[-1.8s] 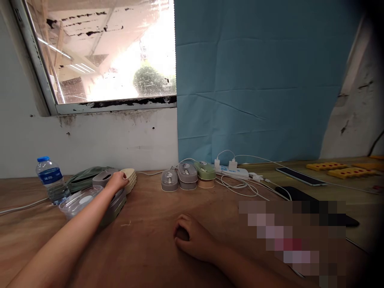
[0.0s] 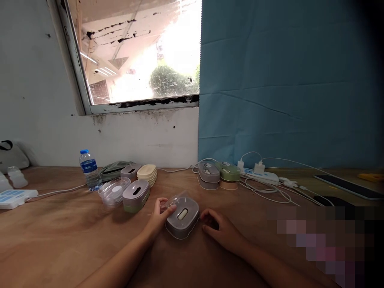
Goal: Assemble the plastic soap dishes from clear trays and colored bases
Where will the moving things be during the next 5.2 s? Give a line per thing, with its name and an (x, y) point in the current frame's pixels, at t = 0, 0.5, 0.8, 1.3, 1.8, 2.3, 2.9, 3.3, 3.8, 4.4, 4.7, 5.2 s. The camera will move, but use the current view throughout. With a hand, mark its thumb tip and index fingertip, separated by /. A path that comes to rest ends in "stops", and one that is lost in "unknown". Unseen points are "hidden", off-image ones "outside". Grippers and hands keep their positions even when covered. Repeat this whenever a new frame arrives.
clear soap dish tray: (175, 202) (161, 199) (166, 198) (162, 191) (164, 178) stops
gray slotted soap dish shell: (182, 217) (184, 218) (184, 218) (184, 218) (184, 218) (184, 218) (183, 211) (183, 205) (155, 181) (136, 184) (137, 186) (136, 187)
cream soap dish base: (182, 215) (185, 217) (185, 217) (185, 217) (185, 217) (185, 217) (189, 219) (191, 231) stops
left hand: (173, 205)/(168, 201) (164, 198)/(158, 204) (164, 205)/(158, 206) (168, 198)/(171, 198) (170, 185)/(172, 186) (176, 184)/(177, 183) (186, 219)/(187, 212) (175, 208)/(182, 207) (158, 200)/(160, 188) (140, 193)/(140, 187) stops

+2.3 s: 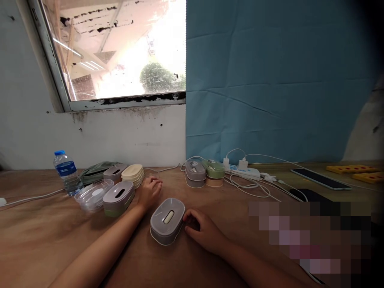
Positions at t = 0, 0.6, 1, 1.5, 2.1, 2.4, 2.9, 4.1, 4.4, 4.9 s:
gray slotted soap dish shell: (167, 219) (166, 212) (165, 206) (136, 183) (118, 186) (119, 188) stops
cream soap dish base: (169, 218) (171, 220) (173, 233) (172, 235) (172, 235) (172, 235) (172, 235) (143, 199) (144, 198) (145, 196)
left hand: (160, 184)/(162, 183) (167, 222)/(169, 214) (155, 211)/(164, 208) (138, 203)/(141, 190) (121, 196)/(122, 189) (122, 196)/(123, 190) (122, 198)/(123, 189) (146, 210)/(146, 213) (147, 208)/(148, 209) (149, 209)/(152, 204)
right hand: (190, 228)/(184, 222) (191, 227)/(185, 223) (188, 225)/(183, 218) (192, 222)/(187, 220) (191, 222)/(187, 221) (190, 221)/(187, 220) (190, 221)/(187, 221) (190, 222)/(183, 210) (193, 216)/(186, 206) (192, 179)/(191, 166)

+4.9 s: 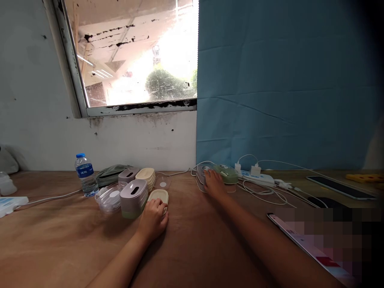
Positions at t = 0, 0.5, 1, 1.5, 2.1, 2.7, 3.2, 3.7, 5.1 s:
clear soap dish tray: (206, 170) (195, 179) (197, 239) (200, 240) (220, 210) (218, 234) (171, 177) (165, 181) (166, 182)
gray slotted soap dish shell: (205, 176) (195, 184) (199, 248) (202, 255) (207, 264) (207, 264) (207, 264) (207, 264) (212, 257)
cream soap dish base: hidden hidden hidden (201, 253) (206, 262) (206, 262) (206, 262) (206, 262) (209, 254)
left hand: (166, 212)/(169, 208) (177, 216)/(178, 204) (188, 259)/(188, 215) (201, 256)/(194, 227) (183, 228)/(193, 218) (195, 251)/(207, 250) (172, 184)/(173, 185) (167, 186)/(167, 189) outside/(207, 232)
right hand: (206, 184)/(204, 171) (201, 195)/(198, 181) (222, 271)/(206, 245) (231, 268)/(213, 232) (231, 218)/(229, 214) (230, 217)/(222, 218) (229, 223)/(229, 227) (230, 227)/(231, 231) outside/(214, 228)

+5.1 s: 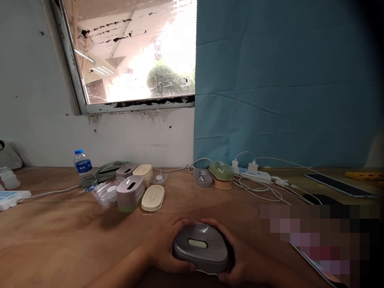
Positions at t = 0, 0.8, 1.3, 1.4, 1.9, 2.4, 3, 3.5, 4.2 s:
gray slotted soap dish shell: (200, 247) (201, 244) (209, 209) (212, 207) (213, 207) (220, 200) (218, 201) (209, 209) (182, 196)
cream soap dish base: (198, 245) (199, 271) (200, 253) (200, 253) (200, 249) (163, 196) (154, 195) stops
left hand: (194, 275)/(196, 224) (195, 265)/(194, 223) (180, 256)/(181, 220) (178, 263)/(186, 241) (179, 270)/(188, 265) (168, 213)/(171, 207) (157, 205)/(159, 203) (154, 206)/(157, 204) (157, 207)/(159, 199)
right hand: (226, 280)/(205, 221) (223, 279)/(202, 224) (219, 217)/(212, 208) (221, 214)/(214, 208) (220, 213)/(216, 208) (225, 208)/(222, 203) (224, 209)/(220, 204) (219, 217)/(215, 215) (186, 214)/(186, 201)

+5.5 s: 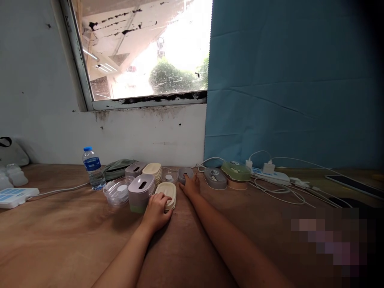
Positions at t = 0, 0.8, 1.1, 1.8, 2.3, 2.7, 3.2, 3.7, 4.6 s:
clear soap dish tray: (215, 175) (212, 174) (210, 175) (207, 229) (207, 233) (211, 234) (212, 227) (218, 207) (222, 197)
gray slotted soap dish shell: (215, 180) (212, 178) (210, 181) (207, 238) (206, 242) (210, 248) stops
cream soap dish base: hidden hidden hidden (205, 233) (205, 237) (206, 242) stops
left hand: (171, 210)/(173, 202) (176, 211)/(174, 197) (176, 208)/(175, 197) (190, 238)/(195, 212) (192, 252)/(199, 220) (196, 251)/(200, 221) (194, 229)/(196, 213) (195, 231)/(195, 203) (202, 249)/(207, 232)
right hand: (181, 182)/(185, 175) (210, 184)/(215, 173) (209, 186)/(212, 175) (227, 268)/(213, 229) (231, 271)/(212, 230) (231, 265)/(214, 229) (228, 243)/(217, 224) (234, 202)/(226, 200) (235, 200)/(233, 201)

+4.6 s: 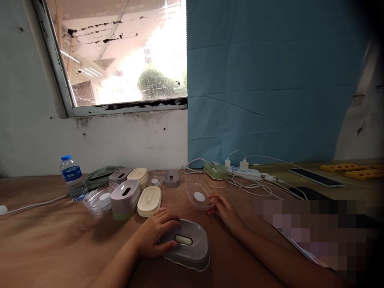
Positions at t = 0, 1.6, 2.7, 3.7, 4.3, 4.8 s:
clear soap dish tray: (199, 196) (157, 178) stops
gray slotted soap dish shell: (185, 244) (184, 243) (184, 242) (190, 237) (192, 220) (193, 216)
cream soap dish base: (184, 240) (182, 239) (182, 240) (187, 235) (191, 226) (183, 225)
left hand: (179, 246)/(185, 230) (178, 255)/(183, 234) (176, 260)/(182, 235) (183, 257)/(182, 241) (182, 224)/(176, 205) (181, 227)/(173, 204)
right hand: (211, 197)/(210, 198) (158, 181)/(158, 179) (158, 181)/(158, 178) (203, 257)/(184, 216) (205, 236)/(190, 218) (203, 231)/(194, 215)

